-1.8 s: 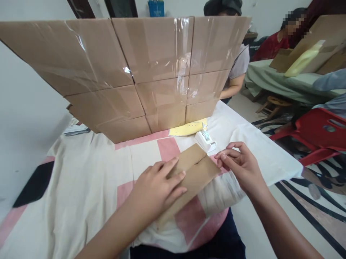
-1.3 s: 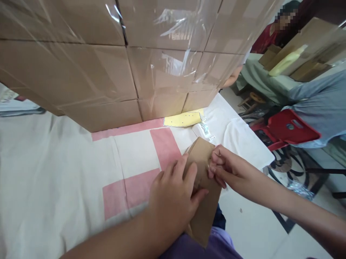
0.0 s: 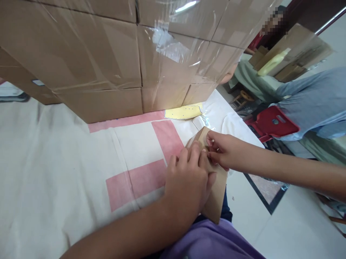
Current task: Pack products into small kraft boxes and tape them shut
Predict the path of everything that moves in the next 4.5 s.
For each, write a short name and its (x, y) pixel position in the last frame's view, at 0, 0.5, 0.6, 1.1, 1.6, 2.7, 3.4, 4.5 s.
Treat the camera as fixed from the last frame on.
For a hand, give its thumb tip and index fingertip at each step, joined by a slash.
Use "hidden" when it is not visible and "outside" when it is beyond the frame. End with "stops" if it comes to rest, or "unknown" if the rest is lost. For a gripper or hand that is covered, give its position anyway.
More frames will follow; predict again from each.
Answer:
small kraft box with top flaps: (210, 178) (209, 176) (210, 176) (210, 177) (210, 179) (214, 181) (215, 181) (219, 185)
short piece of clear tape: (205, 150) (204, 147) (204, 148) (206, 150) (208, 153) (212, 154) (214, 162) (213, 168)
left hand: (212, 172)/(204, 152) (211, 171)/(203, 152) (211, 171)/(204, 152) (212, 170)/(205, 153) (212, 171)/(207, 153) (224, 195)/(215, 184) (214, 183)/(211, 181) (213, 173)/(210, 176)
right hand: (209, 156)/(211, 149) (208, 155)/(208, 151) (208, 154)/(206, 151) (211, 156)/(209, 152) (208, 155)/(212, 147) (214, 156)/(218, 153) (218, 161)/(220, 164) (221, 175)/(218, 176)

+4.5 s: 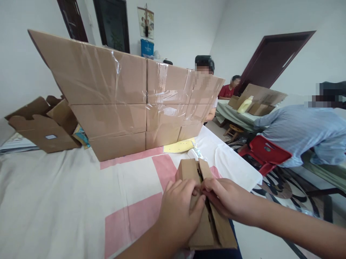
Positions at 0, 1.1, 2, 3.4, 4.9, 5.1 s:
small kraft box with top flaps: (205, 206) (205, 206) (201, 198) (200, 197) (208, 201) (201, 209)
short piece of clear tape: (199, 190) (198, 187) (198, 179) (201, 186) (199, 189) (191, 193)
left hand: (200, 195)/(198, 198) (193, 191)/(193, 199) (226, 252)/(219, 225) (222, 242)/(222, 217) (207, 219)/(201, 193) (197, 221)/(195, 199)
right hand: (205, 194)/(204, 196) (198, 191)/(196, 183) (197, 176)/(203, 187) (197, 186)/(219, 191) (204, 163)/(194, 163) (200, 167)/(186, 168)

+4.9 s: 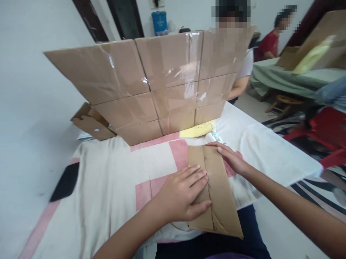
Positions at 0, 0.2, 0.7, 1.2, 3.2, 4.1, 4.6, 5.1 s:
small kraft box with top flaps: (212, 189) (203, 194) (181, 196) (169, 198) (175, 158) (185, 157) stops
short piece of clear tape: (208, 175) (199, 178) (181, 185) (164, 199) hidden hidden hidden hidden
small strip of clear tape: hidden hidden hidden hidden hidden (216, 173) (179, 154) (207, 165)
left hand: (210, 204)/(208, 179) (199, 204)/(200, 184) (168, 203)/(177, 189) (164, 182)/(172, 166) (113, 132)/(107, 129) (209, 174)/(214, 171) (176, 159)/(174, 158) (197, 173)/(203, 166)
right hand: (217, 148)/(207, 149) (212, 153)/(198, 153) (199, 173)/(186, 161) (197, 193)/(179, 170) (189, 170)/(195, 141) (217, 175)/(217, 167) (210, 156)/(209, 158) (213, 166)/(214, 168)

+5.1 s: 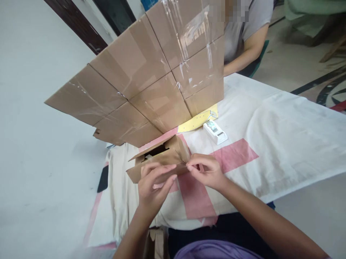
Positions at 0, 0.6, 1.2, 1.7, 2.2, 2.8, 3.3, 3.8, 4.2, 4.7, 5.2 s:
small kraft box with top flaps: (159, 160) (164, 160) (164, 158) (165, 157) (165, 158) (165, 156) stops
small strip of clear tape: (180, 167) (150, 157) (151, 155) (152, 155) (152, 155) (152, 154) (153, 154) (154, 154) (154, 155) (155, 153) (155, 147)
left hand: (172, 174)/(171, 170) (149, 160)/(144, 151) (151, 159)/(147, 150) (151, 159)/(147, 150) (152, 158)/(147, 149) (152, 158)/(148, 148) (152, 158)/(147, 148) (153, 157)/(150, 148) (153, 156)/(151, 148) (154, 155)/(155, 153) (154, 149)/(155, 150)
right hand: (188, 166)/(187, 169) (190, 153)/(188, 156) (190, 157)/(184, 155) (191, 154)/(184, 152) (189, 156)/(181, 149) (190, 154)/(181, 149) (191, 155)/(182, 153) (192, 154)/(183, 152) (191, 156)/(182, 151) (177, 142)/(162, 138) (175, 138)/(168, 142)

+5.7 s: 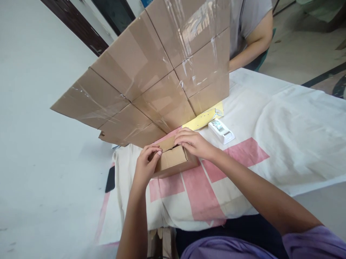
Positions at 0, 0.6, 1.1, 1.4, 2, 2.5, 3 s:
small kraft box with top flaps: (173, 156) (172, 156) (169, 156) (169, 159) (168, 162) (166, 162) (163, 162)
left hand: (160, 151)/(161, 152) (161, 154)/(164, 155) (175, 165)/(167, 152) (171, 164)/(164, 152) stops
right hand: (179, 142)/(173, 148) (181, 145)/(178, 150) (180, 147)/(182, 151) (181, 148)/(183, 152) (181, 148)/(183, 152) (180, 152)/(181, 152) (178, 169)/(174, 151)

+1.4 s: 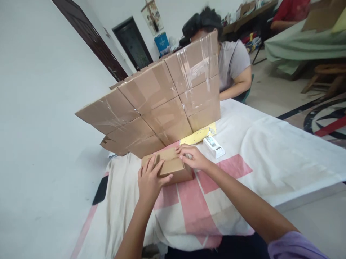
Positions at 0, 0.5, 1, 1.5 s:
right hand: (179, 156)/(181, 160) (179, 157)/(181, 160) (178, 160)/(179, 160) (176, 175)/(173, 159)

